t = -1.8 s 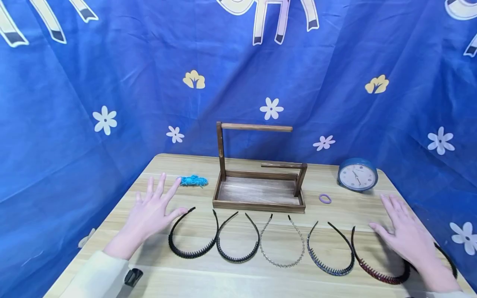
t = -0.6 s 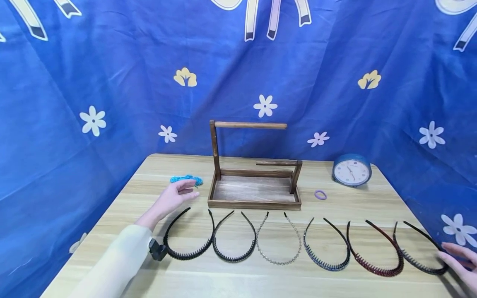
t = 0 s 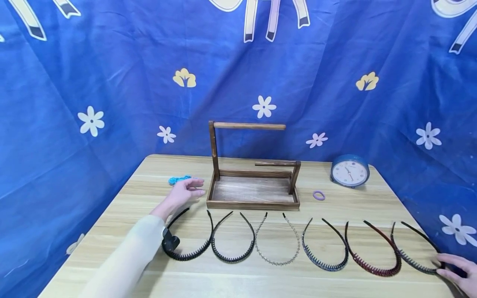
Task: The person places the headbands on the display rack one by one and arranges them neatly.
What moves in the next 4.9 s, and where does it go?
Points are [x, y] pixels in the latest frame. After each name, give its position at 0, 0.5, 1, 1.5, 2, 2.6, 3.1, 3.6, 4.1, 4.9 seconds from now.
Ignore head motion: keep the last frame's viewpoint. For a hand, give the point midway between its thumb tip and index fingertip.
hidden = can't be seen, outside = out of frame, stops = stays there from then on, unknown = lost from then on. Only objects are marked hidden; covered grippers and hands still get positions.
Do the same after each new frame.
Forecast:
black toothed headband: [417, 251] [417, 251] [418, 247] [407, 227] [378, 209] [351, 191] [335, 175] [325, 165] [311, 147] [287, 137]

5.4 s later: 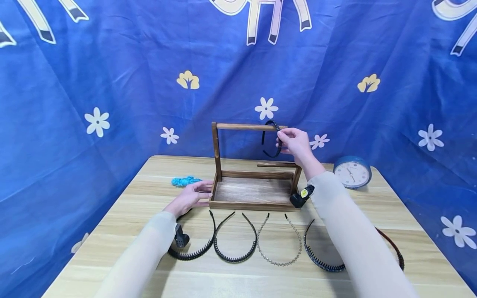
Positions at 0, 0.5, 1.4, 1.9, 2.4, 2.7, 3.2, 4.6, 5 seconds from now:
black toothed headband: [274, 138] [256, 138] [229, 138] [225, 137] stops
right hand: [266, 132] [247, 131] [216, 129] [211, 128] [213, 128] [221, 131] [237, 144] [298, 187] [318, 196]

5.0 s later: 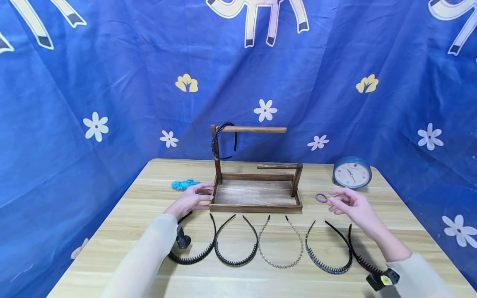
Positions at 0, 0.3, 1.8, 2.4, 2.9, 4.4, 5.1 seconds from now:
dark red toothed headband: [368, 257] [368, 257] [380, 255] [382, 255] [382, 245] [352, 209] [339, 186]
right hand: [319, 197] [338, 208] [374, 274] [377, 276] [376, 262] [346, 210] [334, 183]

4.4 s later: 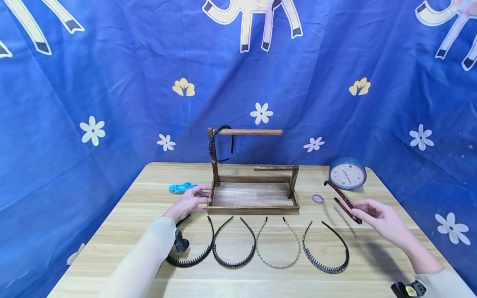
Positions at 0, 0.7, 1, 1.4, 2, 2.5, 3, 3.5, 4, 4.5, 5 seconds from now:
dark red toothed headband: [344, 202] [333, 180] [326, 167] [314, 157] [299, 145] [289, 139] [272, 140] [255, 141] [240, 142] [235, 144] [232, 144]
right hand: [342, 210] [330, 183] [323, 168] [309, 155] [291, 141] [280, 132] [263, 130] [241, 132] [226, 131] [221, 132] [220, 133]

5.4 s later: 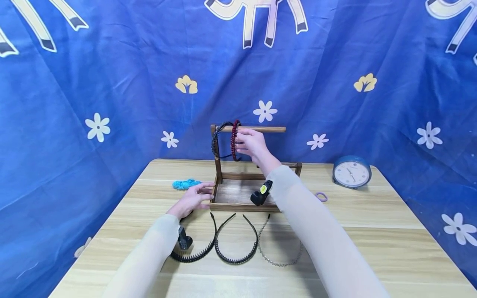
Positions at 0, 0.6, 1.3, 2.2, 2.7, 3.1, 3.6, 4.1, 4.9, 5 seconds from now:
blue toothed headband: [320, 251] [320, 251] [320, 251] [320, 251] [320, 251] [320, 251] [320, 251] [320, 247] [324, 243] [325, 241]
right hand: [224, 132] [233, 132] [250, 138] [287, 175] [306, 197] [320, 218] [332, 247] [328, 266] [333, 259] [333, 256]

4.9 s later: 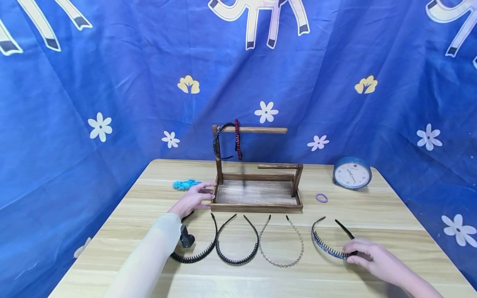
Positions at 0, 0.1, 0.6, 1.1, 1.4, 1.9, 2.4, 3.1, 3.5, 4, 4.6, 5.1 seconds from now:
blue toothed headband: [332, 240] [333, 238] [332, 224] [339, 206] [339, 198] [338, 176] [331, 161] [310, 146] [302, 141] [289, 139] [270, 140] [255, 142]
right hand: [334, 259] [334, 257] [333, 240] [336, 219] [335, 209] [335, 185] [325, 161] [300, 142] [290, 135] [277, 132] [257, 132] [242, 134]

